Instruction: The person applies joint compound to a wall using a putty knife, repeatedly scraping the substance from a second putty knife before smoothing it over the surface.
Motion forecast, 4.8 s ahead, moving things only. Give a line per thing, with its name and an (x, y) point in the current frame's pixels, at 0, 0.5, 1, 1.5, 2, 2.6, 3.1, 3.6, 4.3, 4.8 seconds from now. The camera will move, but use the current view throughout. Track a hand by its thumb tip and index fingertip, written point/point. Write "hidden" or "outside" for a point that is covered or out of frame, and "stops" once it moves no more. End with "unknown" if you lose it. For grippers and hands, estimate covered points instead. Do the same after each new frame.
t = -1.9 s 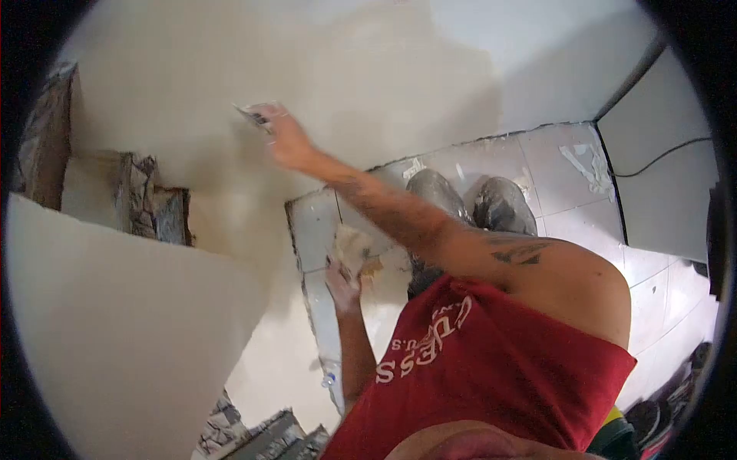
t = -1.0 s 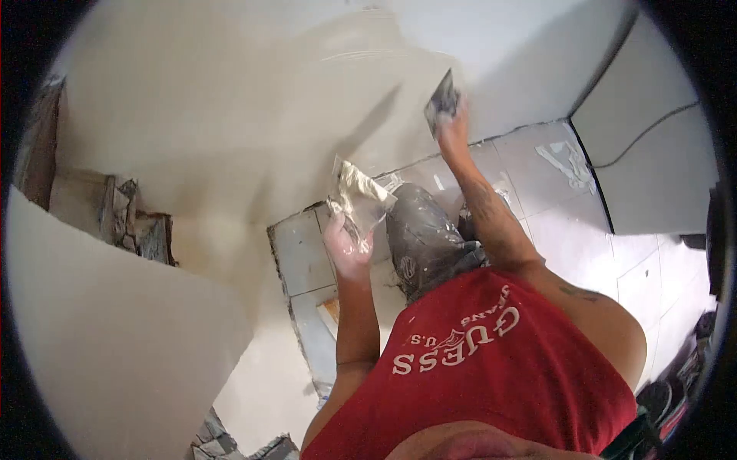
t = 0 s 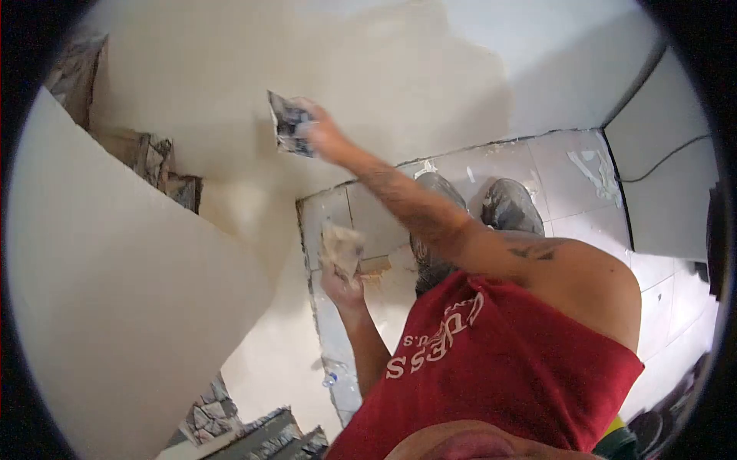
dark blue putty knife: (289, 124) (422, 172) (486, 74) (376, 46) (355, 143) (473, 179) (452, 213) (474, 44) (419, 67) (296, 59)
compound-covered steel putty knife: (342, 248) (397, 182) (403, 183) (362, 271) (357, 225) (412, 181) (411, 176) (384, 233) (381, 250) (373, 262)
left hand: (353, 256)/(339, 245) (387, 184)/(392, 171) (397, 192)/(399, 179) (354, 280)/(354, 266) (364, 242)/(356, 230) (397, 185)/(401, 172) (395, 178)/(397, 172) (373, 237)/(377, 231) (367, 254)/(371, 248) (372, 265)/(369, 256)
right hand: (297, 139)/(286, 109) (439, 180)/(417, 160) (471, 83)/(493, 76) (356, 68)/(395, 51) (369, 155)/(356, 126) (487, 188)/(460, 168) (473, 218)/(443, 209) (461, 58)/(481, 39) (395, 85)/(425, 65) (290, 80)/(303, 46)

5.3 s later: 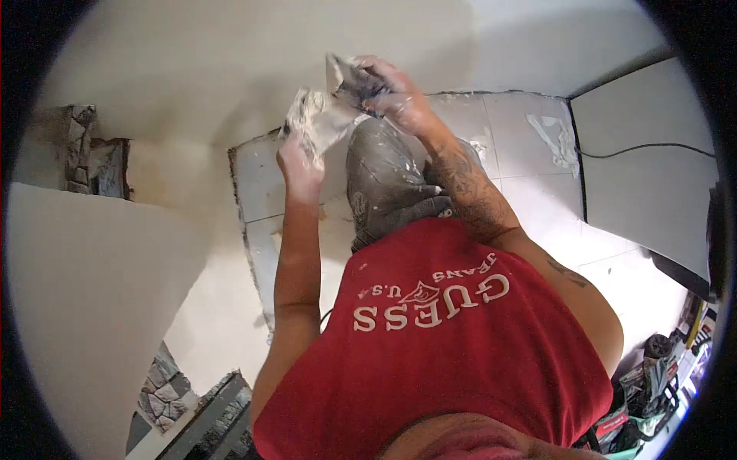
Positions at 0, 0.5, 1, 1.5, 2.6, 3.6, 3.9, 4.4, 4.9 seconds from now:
dark blue putty knife: (354, 82) (362, 104) (434, 39) outside (232, 69) (450, 24) outside (219, 45) (370, 95)
compound-covered steel putty knife: (319, 122) (332, 112) (318, 140) (308, 223) (293, 192) (322, 152) (279, 205) (295, 192) (326, 121)
left hand: (304, 127)/(310, 112) (319, 113)/(323, 103) (304, 145)/(309, 139) (296, 223)/(298, 216) (294, 206)/(288, 199) (318, 169)/(316, 151) (289, 218)/(279, 208) (293, 209)/(289, 197) (313, 133)/(317, 115)
right hand: (369, 106)/(350, 68) (402, 119)/(360, 102) (439, 49)/(452, 23) (253, 17)/outside (244, 78)/(234, 45) (434, 28)/(458, 29) outside (223, 67)/(225, 24) (390, 123)/(373, 86)

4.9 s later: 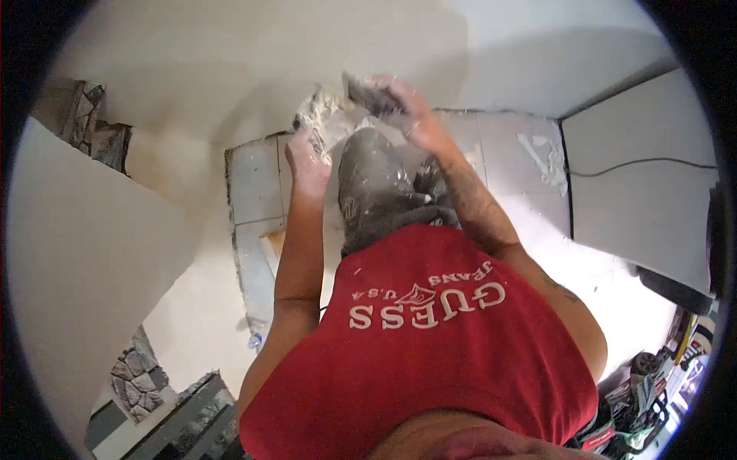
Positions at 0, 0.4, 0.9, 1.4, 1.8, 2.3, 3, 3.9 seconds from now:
dark blue putty knife: (368, 97) (425, 77) (422, 90) (419, 138) (485, 6) outside outside (383, 71)
compound-covered steel putty knife: (327, 118) (342, 108) (364, 94) (379, 102) (333, 139) (299, 187) (308, 182) (344, 99)
left hand: (314, 128)/(319, 113) (319, 116)/(331, 103) (351, 91)/(358, 84) (361, 94)/(365, 94) (321, 140)/(325, 133) (285, 192)/(287, 184) (295, 186)/(301, 180) (329, 93)/(340, 80)
right hand: (385, 123)/(372, 88) (443, 90)/(440, 68) (445, 105)/(421, 79) (439, 149)/(413, 127) (491, 13)/outside outside outside (399, 93)/(383, 57)

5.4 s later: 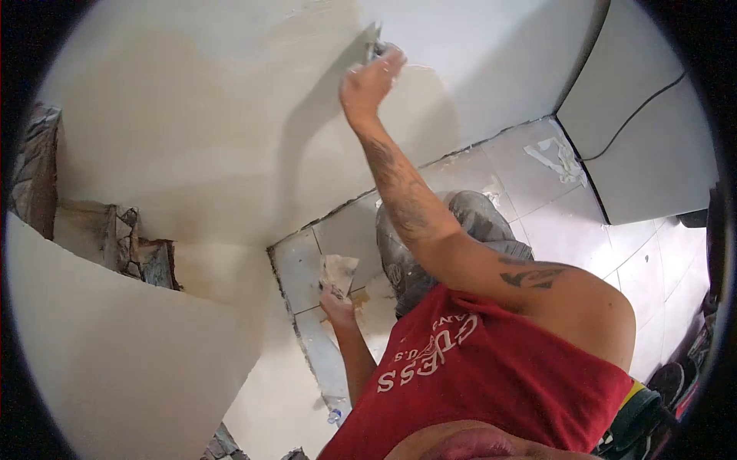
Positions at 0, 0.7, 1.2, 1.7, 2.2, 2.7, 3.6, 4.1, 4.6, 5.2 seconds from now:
dark blue putty knife: (374, 44) (382, 56) (239, 75) (361, 48) (262, 106) (274, 81) (403, 176) (422, 165) (368, 47) (229, 146)
compound-covered steel putty knife: (339, 275) (341, 284) (342, 286) (344, 283) (347, 280) (343, 274) (366, 203) (375, 196) (336, 265) (331, 279)
left hand: (337, 282)/(333, 278) (335, 293)/(334, 287) (345, 295)/(338, 289) (336, 291)/(337, 283) (340, 288)/(341, 277) (337, 284)/(341, 278) (351, 210)/(352, 193) (355, 207)/(358, 185) (341, 283)/(327, 272) (337, 293)/(325, 281)
right hand: (359, 66)/(381, 50) (361, 81)/(386, 50) (240, 100)/(246, 62) (346, 77)/(367, 48) (268, 134)/(267, 101) (268, 108)/(279, 73) (423, 185)/(397, 166) (435, 175)/(411, 158) (347, 76)/(380, 51) (240, 168)/(233, 141)

